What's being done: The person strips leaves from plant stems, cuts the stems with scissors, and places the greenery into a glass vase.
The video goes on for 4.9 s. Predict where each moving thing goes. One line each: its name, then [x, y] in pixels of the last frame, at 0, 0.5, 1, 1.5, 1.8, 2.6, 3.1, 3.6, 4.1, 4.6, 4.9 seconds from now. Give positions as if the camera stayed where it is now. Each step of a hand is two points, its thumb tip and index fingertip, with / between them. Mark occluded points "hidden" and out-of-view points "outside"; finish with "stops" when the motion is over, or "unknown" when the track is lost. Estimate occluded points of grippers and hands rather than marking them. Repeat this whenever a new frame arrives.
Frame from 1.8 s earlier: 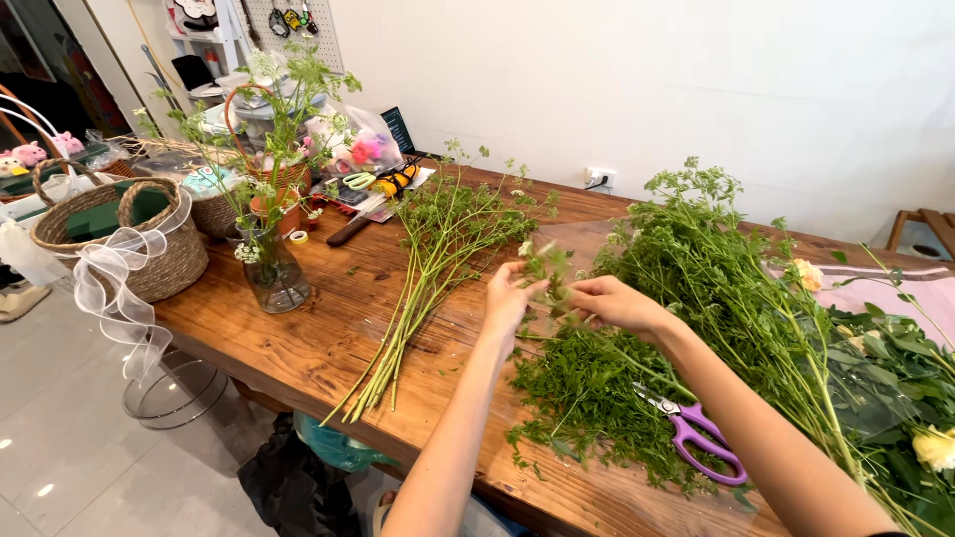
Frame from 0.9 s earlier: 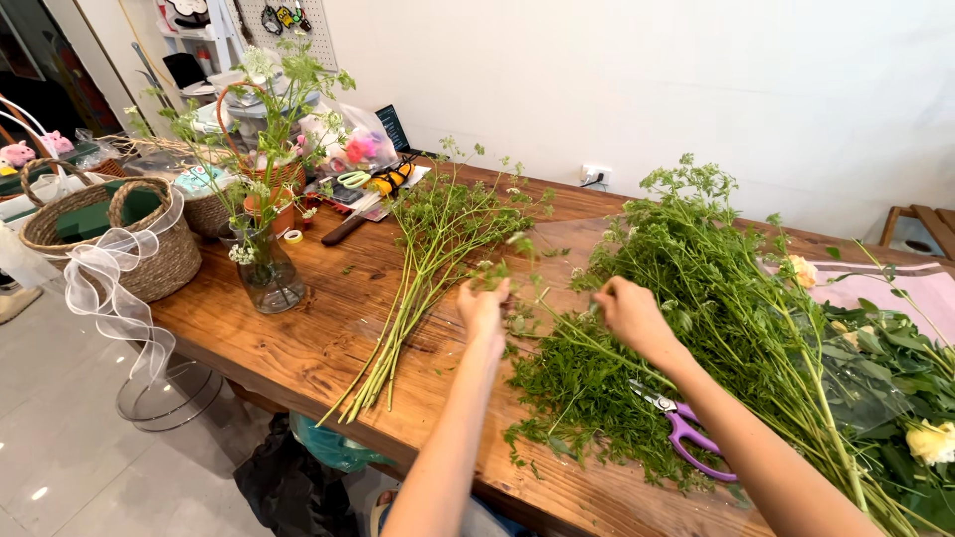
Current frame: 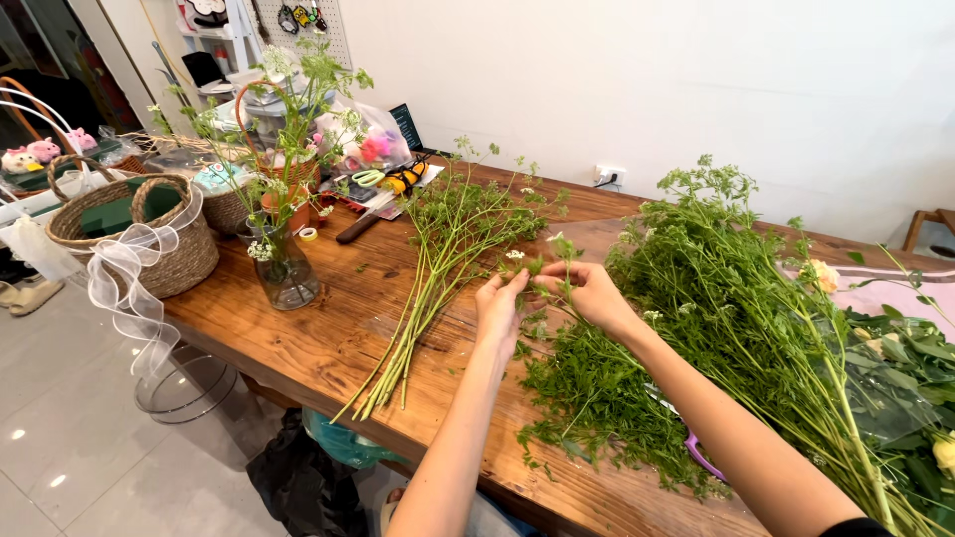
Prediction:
left hand: [527, 270]/[524, 274] [534, 268]/[528, 277] [531, 267]/[524, 279] [526, 255]/[531, 265] [534, 266]/[529, 273] [545, 288]/[539, 270] [516, 266]/[509, 274] [550, 288]/[543, 277] [555, 295]/[547, 280] [515, 261]/[516, 253] [547, 317]/[561, 291]
right hand: [534, 280]/[536, 271] [555, 299]/[549, 303] [570, 300]/[572, 286] [552, 296]/[544, 301] [552, 296]/[549, 298] [562, 302]/[562, 308] [558, 308]/[558, 313] [559, 308]/[559, 316] [557, 309]/[558, 319] [564, 322]/[562, 332] [564, 320]/[564, 333]

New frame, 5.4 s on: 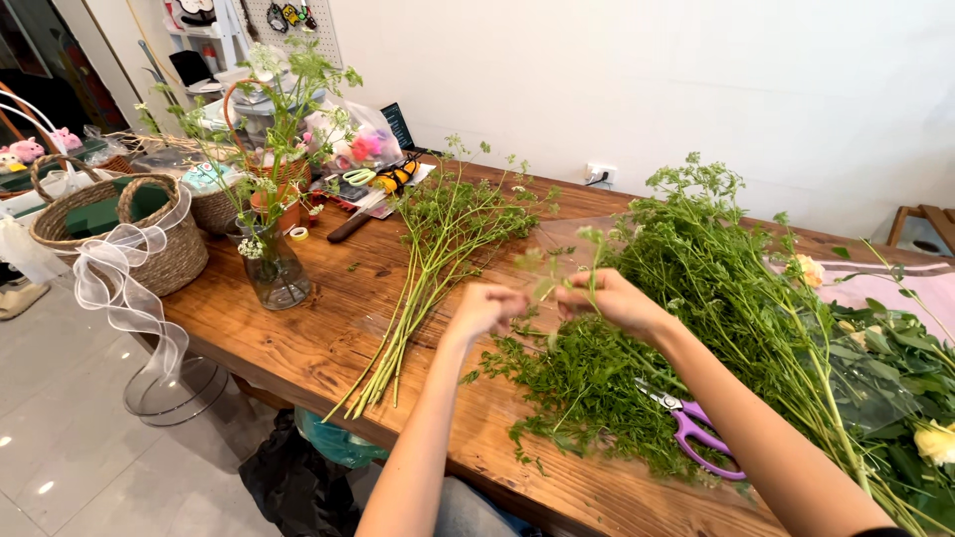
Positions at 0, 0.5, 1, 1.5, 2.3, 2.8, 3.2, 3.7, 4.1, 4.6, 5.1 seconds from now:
long green stem with white flowers: [600, 328] [606, 308] [601, 311] [602, 313] [530, 300] [473, 265] [500, 260] [417, 262] [411, 246] [403, 295] [403, 295]
left hand: [523, 307]/[526, 298] [682, 389]/[692, 387] [579, 320]/[562, 310] [554, 354]/[539, 333] [478, 254]/[489, 261] [406, 226]/[420, 228] [491, 237]/[504, 245] [417, 281]/[410, 287] [407, 262]/[401, 271] [472, 339]/[469, 342] [480, 353]/[482, 357]
right hand: [560, 296]/[555, 305] [547, 251]/[542, 249] [550, 262]/[550, 261] [553, 260]/[552, 259] [596, 283]/[584, 289] [598, 346]/[587, 348] [538, 339]/[533, 339] [514, 361]/[514, 342] [522, 360]/[526, 356] [513, 367]/[523, 358] [568, 380]/[563, 356]

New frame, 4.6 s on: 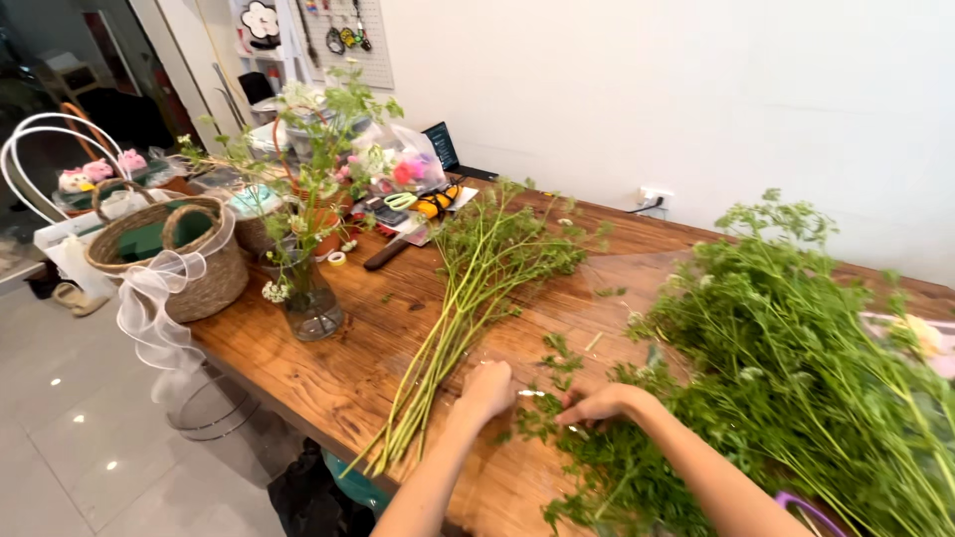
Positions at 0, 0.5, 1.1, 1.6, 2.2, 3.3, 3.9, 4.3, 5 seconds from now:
purple-handled scissors: [791, 506] [791, 506] [791, 506] [791, 506] [786, 530] outside outside outside outside
thin leafy green stem: hidden hidden hidden hidden [757, 479] [749, 496] [750, 500] [741, 500] [700, 475]
thick branching leafy stalk: [883, 388] [883, 388] [883, 388] outside outside stops
left hand: [509, 385]/[506, 387] [517, 401]/[519, 404] [503, 400]/[500, 397] [681, 448]/[686, 439] [791, 517]/[797, 531] [770, 516]/[776, 528] [771, 518]/[778, 530] [753, 504]/[761, 515] [728, 503]/[719, 516]
right hand: [553, 421]/[564, 408] [617, 448]/[611, 418] outside outside [788, 533]/[775, 499] outside outside outside [677, 407]/[667, 399]

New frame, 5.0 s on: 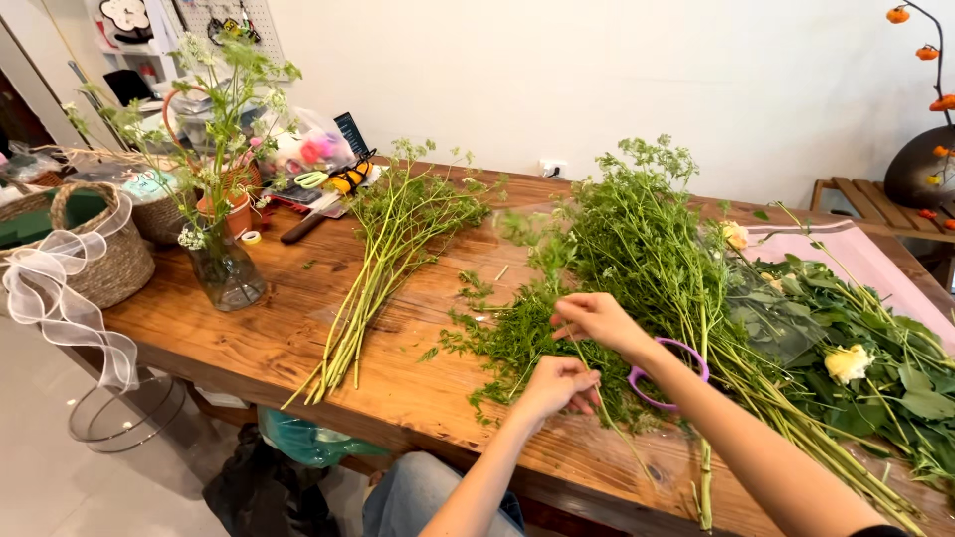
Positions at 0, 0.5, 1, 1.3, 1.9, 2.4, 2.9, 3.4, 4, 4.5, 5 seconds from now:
thin leafy green stem: [579, 355] [565, 361] [590, 362] [566, 386] [549, 386] [562, 387] [566, 391] [558, 369] [571, 358] [565, 364] [566, 371]
left hand: [601, 371]/[596, 384] [549, 321]/[549, 329] [528, 315]/[521, 314] [522, 303]/[525, 315] [521, 321]/[520, 313] [539, 311]/[537, 312] [528, 308]/[526, 324] [506, 310]/[507, 324] [514, 299]/[508, 298] [527, 324]/[514, 321] [500, 322]/[485, 311]
right hand: [555, 304]/[550, 304] [552, 326]/[549, 330] [572, 334]/[567, 337] [551, 374]/[547, 372] [533, 333]/[531, 312] [537, 327]/[535, 319] [538, 337]/[531, 332] [555, 360]/[554, 364] [536, 349]/[533, 344] [534, 347]/[542, 355] [583, 345]/[576, 321]

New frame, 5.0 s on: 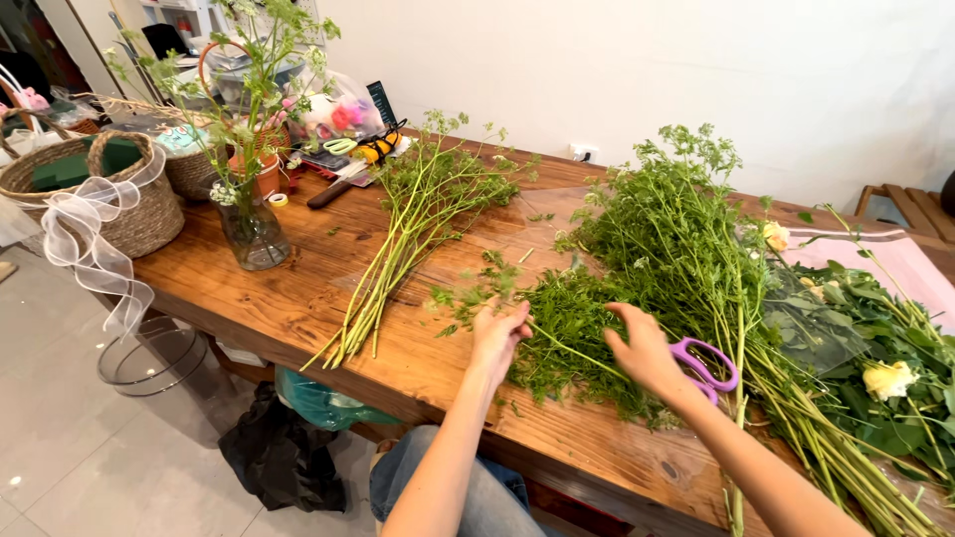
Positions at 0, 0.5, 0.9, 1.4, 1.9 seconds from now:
left hand: [526, 304]/[511, 293] [505, 289]/[503, 289] [539, 304]/[536, 307] [506, 295]/[512, 299] [548, 310]/[535, 291]
right hand: [607, 335]/[602, 311] [559, 341]/[553, 341] [554, 358]/[546, 360] [560, 361]/[555, 368] [569, 365]/[563, 368]

